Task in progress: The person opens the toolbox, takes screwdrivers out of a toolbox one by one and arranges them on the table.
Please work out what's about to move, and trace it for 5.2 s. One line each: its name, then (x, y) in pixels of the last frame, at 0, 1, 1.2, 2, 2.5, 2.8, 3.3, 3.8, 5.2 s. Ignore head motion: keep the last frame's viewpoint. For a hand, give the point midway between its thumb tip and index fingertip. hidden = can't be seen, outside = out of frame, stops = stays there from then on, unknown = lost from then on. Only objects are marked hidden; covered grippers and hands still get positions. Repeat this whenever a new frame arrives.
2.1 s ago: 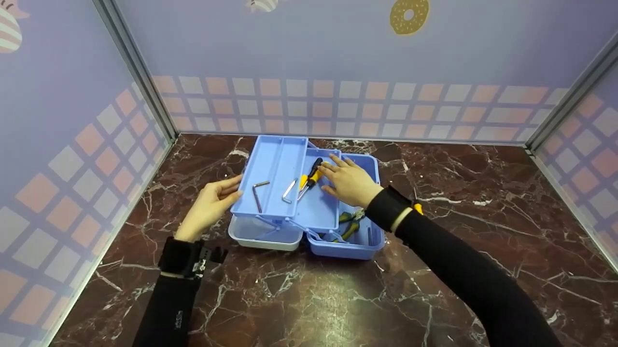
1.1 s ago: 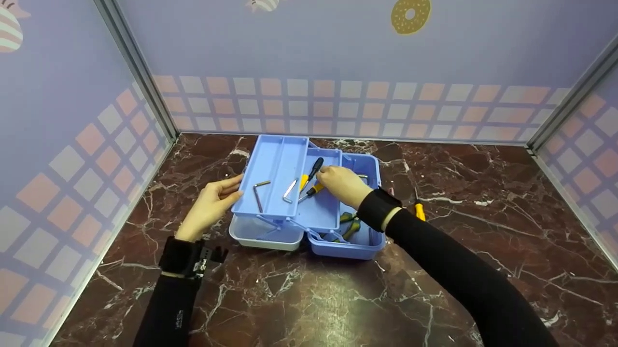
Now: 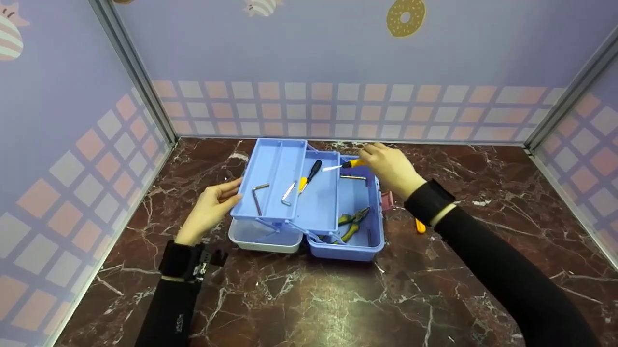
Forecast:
yellow-handled screwdriver: (350, 164) (415, 163) (418, 175) (429, 211) (429, 210) (429, 211) (430, 211) (434, 213) hidden
right hand: (359, 157) (413, 170) (417, 183) (429, 218) (428, 215) (427, 215) (428, 215) (431, 204) (374, 167)

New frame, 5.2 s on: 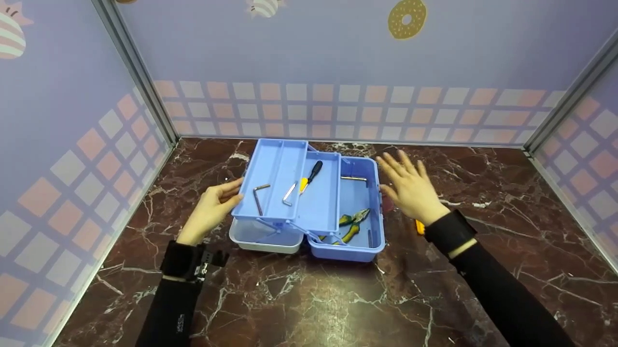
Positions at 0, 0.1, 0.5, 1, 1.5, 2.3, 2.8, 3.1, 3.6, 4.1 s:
yellow-handled screwdriver: (303, 186) (303, 186) (303, 186) (303, 186) (302, 192) (305, 207) (309, 204) (316, 197) (333, 188) (354, 166)
right hand: (375, 168) (364, 170) (331, 177) (305, 188) (303, 188) (312, 195) (318, 187) (325, 179) (344, 171) (369, 161)

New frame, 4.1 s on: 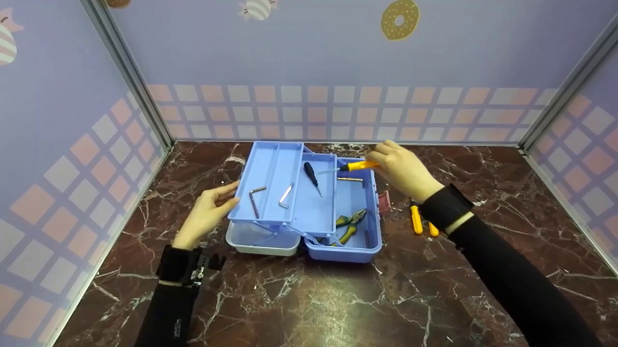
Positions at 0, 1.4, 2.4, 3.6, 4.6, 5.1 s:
yellow-handled screwdriver: (350, 167) (444, 204) (444, 213) stops
right hand: (364, 162) (441, 216) (441, 224) (441, 187) (376, 161) (338, 165)

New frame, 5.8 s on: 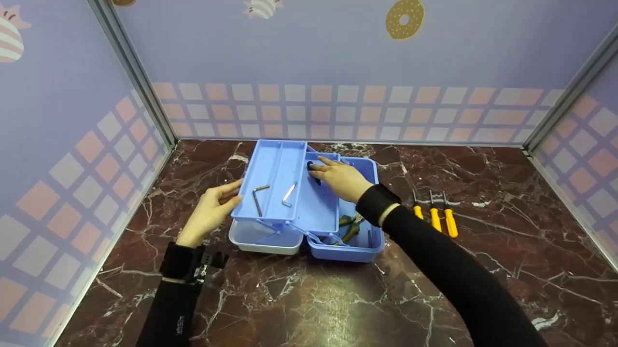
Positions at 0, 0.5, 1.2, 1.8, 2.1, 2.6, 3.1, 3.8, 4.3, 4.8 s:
small black screwdriver: (315, 174) (317, 169) (322, 180) (333, 164) (346, 164) (365, 157) (395, 163) (436, 188) (461, 209) (463, 216)
right hand: (315, 172) (320, 171) (324, 173) (327, 164) (337, 157) (358, 149) (388, 154) (430, 181) (456, 204) (458, 211)

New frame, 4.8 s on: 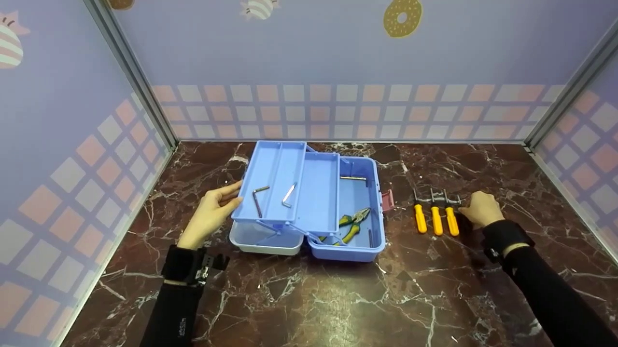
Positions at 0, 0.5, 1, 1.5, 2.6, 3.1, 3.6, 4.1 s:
left hand: (240, 186) (240, 186) (240, 186) (240, 185) (239, 184) (236, 206) (240, 220) (239, 222)
right hand: (460, 209) (460, 208) (461, 207) (449, 182) (387, 188) (383, 199) (379, 203) (377, 204)

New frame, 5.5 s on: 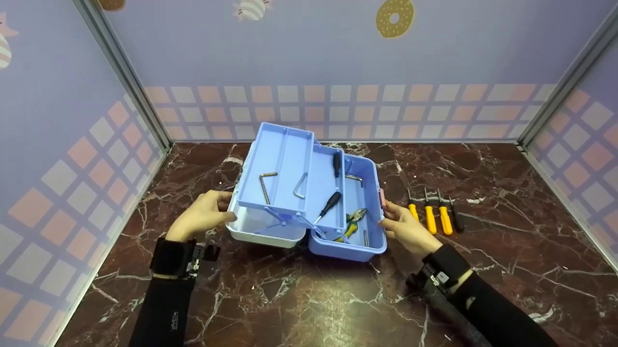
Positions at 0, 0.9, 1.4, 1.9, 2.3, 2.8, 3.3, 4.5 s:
left hand: (236, 205) (235, 210) (234, 217) (235, 221) (237, 224) (230, 211) (224, 183) (233, 192)

